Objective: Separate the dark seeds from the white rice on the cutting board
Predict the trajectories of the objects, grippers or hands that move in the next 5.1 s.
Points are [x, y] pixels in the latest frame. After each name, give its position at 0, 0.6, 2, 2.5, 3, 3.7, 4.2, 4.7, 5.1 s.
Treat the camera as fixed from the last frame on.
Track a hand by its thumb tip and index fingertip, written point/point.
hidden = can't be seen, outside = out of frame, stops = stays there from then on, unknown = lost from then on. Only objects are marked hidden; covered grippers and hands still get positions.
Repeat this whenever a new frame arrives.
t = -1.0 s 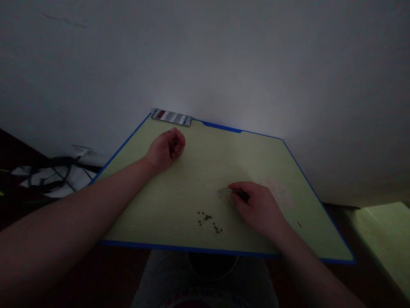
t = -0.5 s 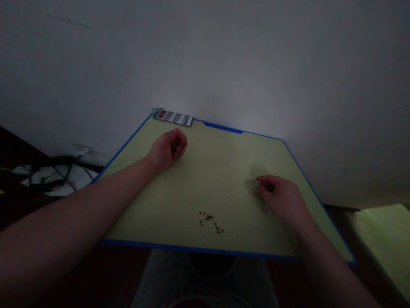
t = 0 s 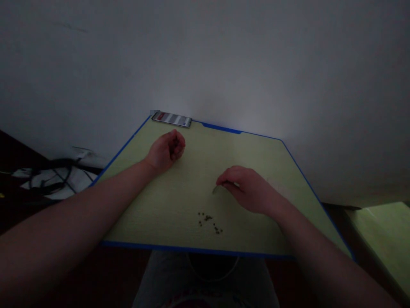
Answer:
clear plastic protractor: [218, 187] [234, 171] [233, 236] [219, 214] [232, 219] [246, 225] [232, 222] [231, 244] [207, 267]
right hand: [226, 184]/[215, 187] [239, 171]/[229, 167] [251, 241]/[231, 237] [225, 221]/[217, 225] [244, 235]/[234, 236] [258, 221]/[245, 219] [245, 220]/[231, 221] [240, 235]/[226, 238] [224, 275]/[209, 273]

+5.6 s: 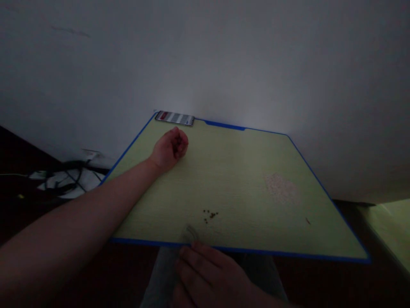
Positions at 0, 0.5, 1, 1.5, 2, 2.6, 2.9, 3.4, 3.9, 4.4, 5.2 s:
clear plastic protractor: [190, 237] [232, 232] [234, 247] [237, 224] [267, 188] [226, 230] [220, 216] [225, 220] [227, 223] [221, 218] [223, 223]
right hand: [174, 291]/[173, 282] [239, 266]/[231, 268] [263, 284]/[240, 270] [260, 250]/[238, 236] [277, 203]/[267, 196] [252, 233]/[231, 233] [244, 221]/[224, 220] [249, 225]/[229, 222] [249, 228]/[230, 226] [244, 222]/[226, 223] [246, 228]/[226, 227]

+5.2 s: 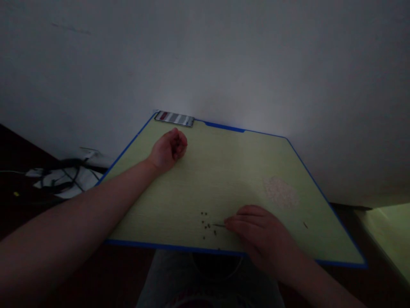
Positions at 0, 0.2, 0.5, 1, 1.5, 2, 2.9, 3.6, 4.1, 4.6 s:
clear plastic protractor: [220, 226] [219, 229] [218, 229] [221, 224] [213, 233] [219, 217] [206, 220] [203, 212] [196, 179] [183, 217]
dark seeds: [208, 225] [208, 226] [207, 226] [208, 226] [206, 227] [207, 227] [203, 222] [201, 219] [206, 228] [207, 232]
right hand: [243, 231]/[223, 230] [241, 232]/[222, 234] [240, 236]/[222, 237] [241, 230]/[223, 227] [235, 238]/[215, 238] [236, 229]/[220, 225] [222, 236]/[206, 229] [217, 227]/[203, 220] [211, 180]/[199, 177] [188, 207]/[175, 210]

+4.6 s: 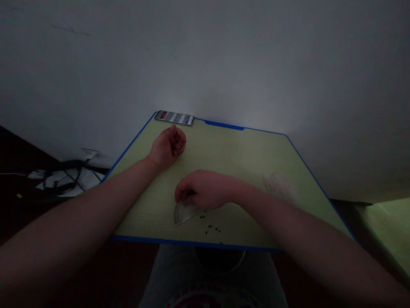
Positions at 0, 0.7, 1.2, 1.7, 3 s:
clear plastic protractor: [186, 212] [221, 235] [227, 237] [197, 197] [303, 164]
left hand: [176, 119]/[182, 138] [176, 118]/[182, 138] [177, 118]/[182, 138] [175, 117]/[182, 138] [167, 122]/[166, 119]
right hand: [190, 203]/[177, 206] [230, 225]/[214, 228] [241, 231]/[224, 235] [192, 220]/[188, 201] [313, 173]/[306, 166]

